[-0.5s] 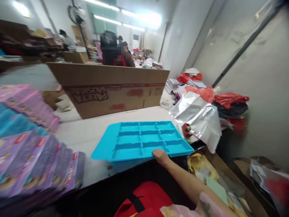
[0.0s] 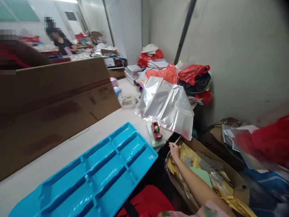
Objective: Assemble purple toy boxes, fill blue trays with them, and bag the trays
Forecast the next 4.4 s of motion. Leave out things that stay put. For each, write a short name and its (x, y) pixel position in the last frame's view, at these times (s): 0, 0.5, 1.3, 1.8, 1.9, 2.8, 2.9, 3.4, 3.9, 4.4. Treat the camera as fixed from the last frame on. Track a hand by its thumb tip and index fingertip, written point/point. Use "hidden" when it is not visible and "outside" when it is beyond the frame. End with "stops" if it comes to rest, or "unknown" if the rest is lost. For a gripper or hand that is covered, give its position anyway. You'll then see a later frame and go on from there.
stack of clear plastic bags: (166, 105) (167, 103) (165, 97) (164, 98) (164, 98) (166, 105) stops
sticker sheet with pink labels: hidden hidden (175, 120) (175, 120) (175, 120) (205, 132) (196, 128) (130, 137) (94, 183) (71, 184)
right hand: (169, 143)/(166, 145) (186, 126)/(184, 127) (181, 124)/(182, 123) (181, 122)/(181, 121) (181, 121)/(180, 120) unknown

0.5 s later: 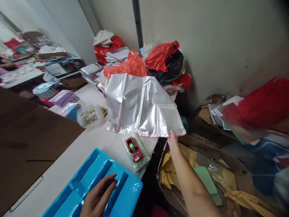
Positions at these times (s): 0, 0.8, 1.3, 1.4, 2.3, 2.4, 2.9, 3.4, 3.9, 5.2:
stack of clear plastic bags: (142, 105) (137, 100) (136, 101) (136, 101) (143, 108) stops
sticker sheet with pink labels: hidden (156, 123) (156, 123) (156, 123) (194, 136) (183, 134) (106, 172) outside outside outside
left hand: (126, 178)/(125, 166) (159, 116)/(157, 117) (156, 115)/(154, 117) (156, 115)/(154, 117) (147, 142)/(148, 137) (131, 151)/(134, 146) outside unknown
right hand: (171, 128)/(169, 129) (165, 127)/(166, 124) (164, 125)/(164, 123) (164, 124)/(163, 123) unknown

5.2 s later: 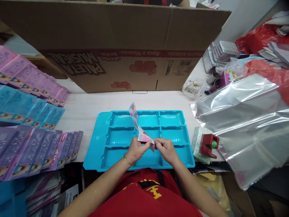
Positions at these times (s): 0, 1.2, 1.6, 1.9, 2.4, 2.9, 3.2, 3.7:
sticker sheet with pink labels: (141, 130) (163, 127) (176, 149) (170, 146) stops
long pink cartoon sticker: hidden (265, 132) (242, 127) (165, 130) (133, 140) (88, 155) (69, 167) (91, 143)
left hand: (150, 142)/(151, 142) (145, 123)/(144, 124) (154, 127)/(149, 119) (166, 144)/(164, 125) (132, 135)/(137, 125) (91, 174)/(94, 169) (76, 180)/(80, 169) (81, 177)/(86, 171)
right hand: (155, 142)/(153, 148) (281, 132)/(270, 132) (238, 117)/(224, 121) (181, 117)/(172, 122) (144, 129)/(141, 122) (84, 134)/(93, 136) (53, 152)/(51, 156) (93, 116)/(98, 114)

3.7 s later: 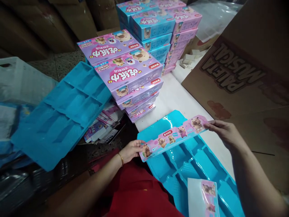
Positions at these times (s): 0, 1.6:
long pink cartoon sticker: (174, 137) (158, 128)
left hand: (145, 149)/(145, 143) (140, 138)/(138, 133)
right hand: (204, 125)/(204, 125) (180, 116)/(179, 116)

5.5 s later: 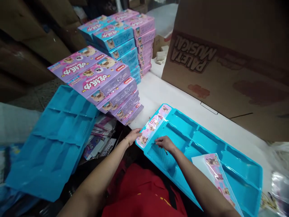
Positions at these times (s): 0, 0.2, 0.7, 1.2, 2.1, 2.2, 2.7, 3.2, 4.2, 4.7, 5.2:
blue plastic compartment tray: (199, 158) (192, 155) (185, 151) (184, 151) (188, 148) (188, 149) (187, 150) (183, 146) (179, 147) (181, 147) (193, 150)
gold cord handle: hidden (153, 142) (148, 134) (146, 131) (148, 132) (153, 134) (156, 122) (153, 122) (148, 124) (146, 121) (149, 123)
left hand: (144, 135)/(145, 130) (143, 136)/(144, 131) (142, 136)/(144, 130) (142, 130)/(145, 130) (142, 123)/(141, 124) (146, 120)/(146, 118) (156, 116)/(155, 115) (155, 117)/(155, 115) (155, 115)/(155, 113) (153, 116)/(153, 115) unknown

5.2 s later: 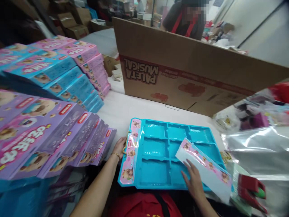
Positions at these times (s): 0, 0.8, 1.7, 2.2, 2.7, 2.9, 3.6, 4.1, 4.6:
blue plastic compartment tray: (173, 160) (191, 157) (190, 149) (190, 149) (190, 149) (190, 149) (190, 149) (190, 149) (193, 152)
sticker sheet with pink labels: (204, 169) (204, 169) (204, 169) (189, 142) (176, 117) (167, 115) stops
bunch of purple toy boxes: (34, 139) (34, 139) (34, 139) (34, 139) (34, 139) (38, 144) (166, 151) (197, 152) (196, 145)
right hand: (182, 173)/(183, 163) (138, 146)/(136, 137) (166, 135)/(161, 127) unknown

